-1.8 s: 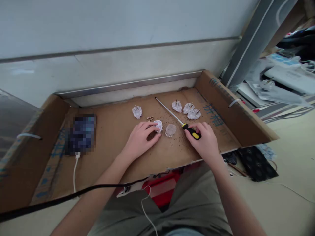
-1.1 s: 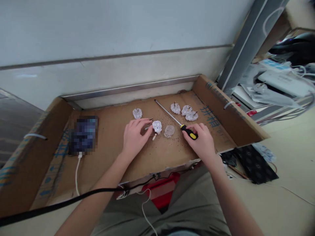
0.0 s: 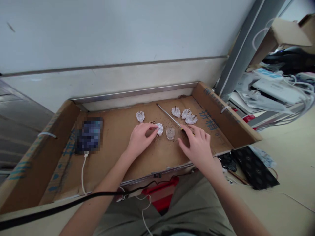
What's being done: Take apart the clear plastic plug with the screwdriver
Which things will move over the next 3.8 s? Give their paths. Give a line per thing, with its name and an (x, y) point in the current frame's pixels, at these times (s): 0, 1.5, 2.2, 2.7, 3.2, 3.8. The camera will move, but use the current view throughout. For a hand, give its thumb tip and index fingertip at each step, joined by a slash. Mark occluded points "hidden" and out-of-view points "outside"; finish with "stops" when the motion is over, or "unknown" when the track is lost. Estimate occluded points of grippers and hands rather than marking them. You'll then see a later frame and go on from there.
black and yellow screwdriver: (181, 127) hidden (223, 111) (220, 111) (216, 111) (209, 109)
left hand: (158, 130)/(158, 128) (169, 136)/(171, 134) (169, 137)/(171, 136) (170, 136)/(171, 137) (169, 137)/(172, 132) (170, 137)/(172, 132)

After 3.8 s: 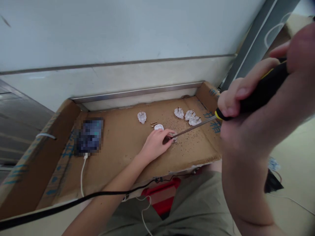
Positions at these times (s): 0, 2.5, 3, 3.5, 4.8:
black and yellow screwdriver: (221, 115) (201, 88) (198, 91) (201, 89) (193, 85)
clear plastic plug: (173, 136) (189, 128) (189, 128) (189, 128) (179, 134)

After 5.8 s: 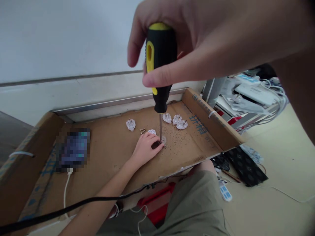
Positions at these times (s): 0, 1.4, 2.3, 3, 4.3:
black and yellow screwdriver: (160, 98) (169, 100) (183, 104) (186, 104) (181, 96)
right hand: outside (161, 85)/(166, 67) (177, 27)/(184, 75) (192, 22)/(188, 74) (196, 14)/(176, 42)

